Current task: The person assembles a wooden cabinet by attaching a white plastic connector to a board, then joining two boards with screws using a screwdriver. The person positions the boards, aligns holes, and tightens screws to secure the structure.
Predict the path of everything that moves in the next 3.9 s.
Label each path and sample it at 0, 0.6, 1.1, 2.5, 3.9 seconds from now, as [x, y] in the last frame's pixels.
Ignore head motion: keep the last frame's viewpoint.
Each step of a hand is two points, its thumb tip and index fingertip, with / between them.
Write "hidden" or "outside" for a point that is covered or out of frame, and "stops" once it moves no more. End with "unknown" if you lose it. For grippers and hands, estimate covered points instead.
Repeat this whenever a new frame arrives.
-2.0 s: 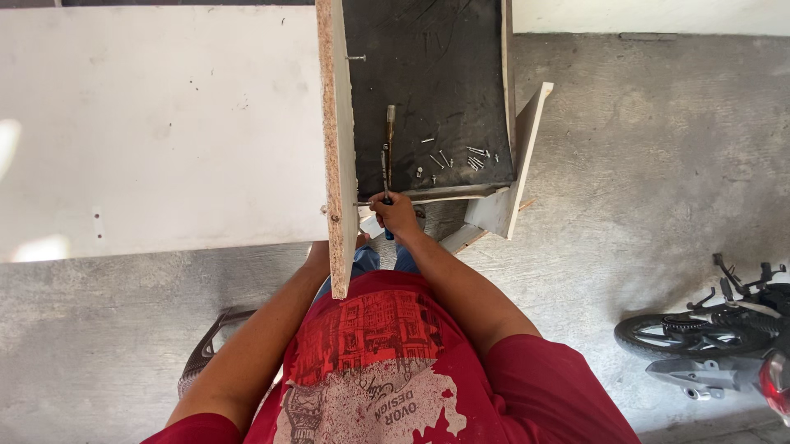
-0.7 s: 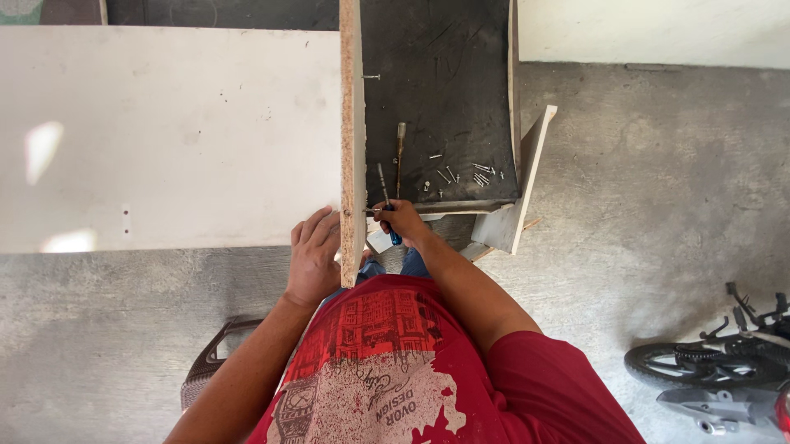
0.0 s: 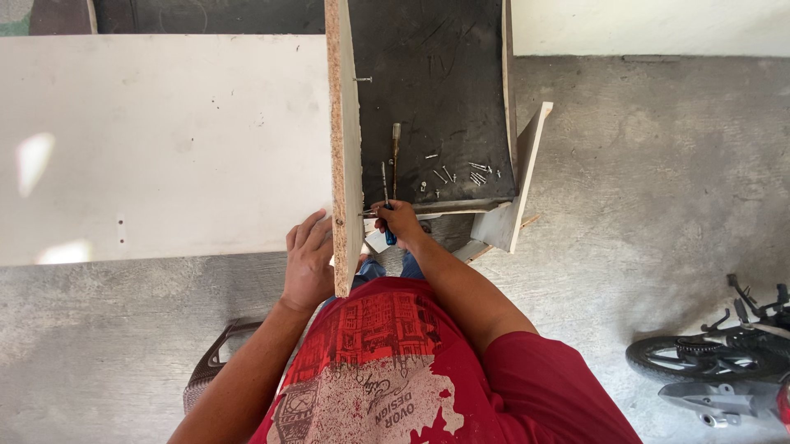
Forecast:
blue-handled screwdriver: [388, 210] [387, 211] [386, 212] [382, 217] [398, 191]
left hand: [364, 258]/[351, 233] [364, 259]/[351, 230] [364, 261]/[350, 229] [377, 246]/[373, 238] [347, 290]/[335, 275]
right hand: [376, 209]/[372, 208] [377, 208]/[375, 216] [374, 206]/[376, 218] [377, 212]/[374, 219] [399, 209]/[400, 194]

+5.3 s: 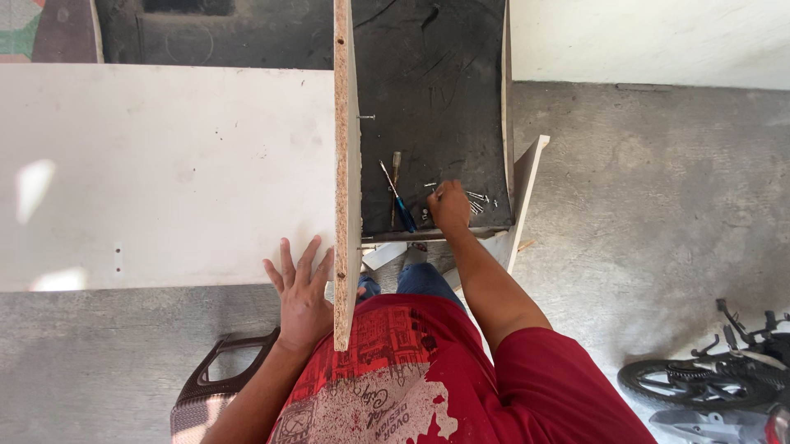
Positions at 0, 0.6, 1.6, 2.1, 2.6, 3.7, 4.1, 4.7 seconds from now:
right hand: [433, 195]/[438, 194] [379, 151]/[376, 149] [377, 138]/[373, 143] [380, 139]/[375, 149] [377, 138]/[372, 148] [346, 117]/[333, 119] [338, 111]/[323, 112] [343, 112]/[326, 112]

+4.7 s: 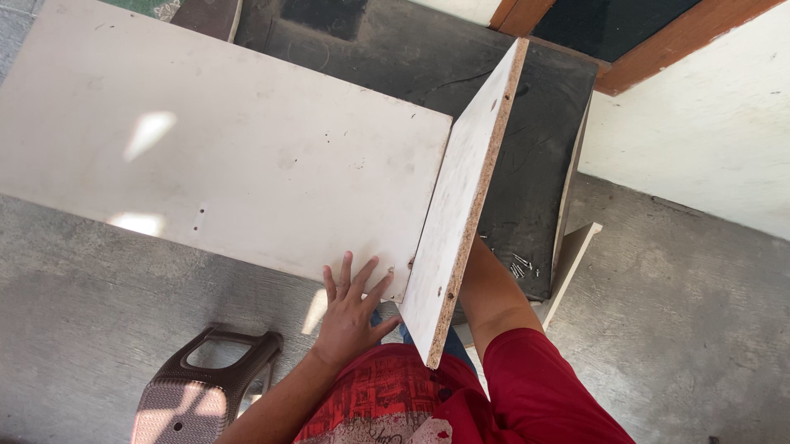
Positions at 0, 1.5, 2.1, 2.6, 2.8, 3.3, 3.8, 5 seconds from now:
white wooden cabinet frame: [290, 166] [280, 176] [285, 176] [268, 191] [278, 177] [296, 111] [296, 115] [295, 120]
left hand: [401, 322]/[390, 278] [234, 246]/[226, 229] [220, 228]/[226, 219] [189, 226]/[195, 215] [183, 193]/[198, 198] [195, 67]/[199, 90] [196, 72]/[201, 95] [326, 244]/[314, 224]
right hand: [421, 149]/[405, 145] [373, 314]/[391, 301] [380, 304]/[390, 298] [395, 316]/[402, 309] [412, 293]/[416, 290] [434, 172]/[438, 188] [420, 184]/[426, 206] [408, 258]/[420, 240]

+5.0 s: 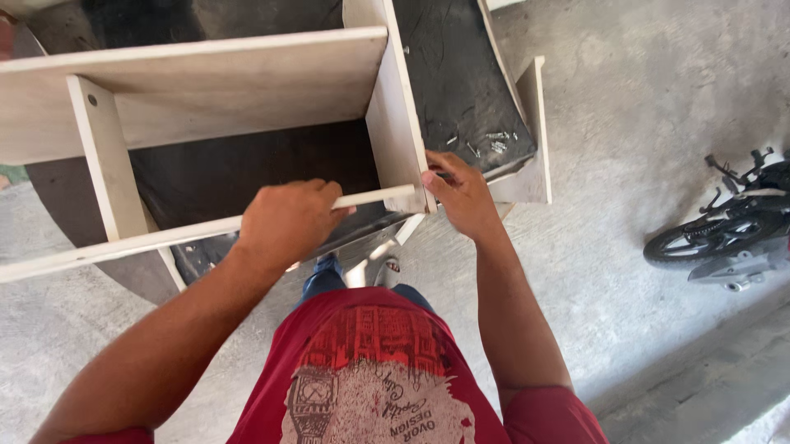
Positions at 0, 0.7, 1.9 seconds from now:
white wooden cabinet frame: [235, 130] [297, 113] [308, 117]
left hand: [352, 214]/[327, 207] [373, 206]/[354, 176] [399, 108]/[370, 127]
right hand: [424, 174]/[420, 154] [432, 182]/[432, 153] [421, 190]/[415, 188]

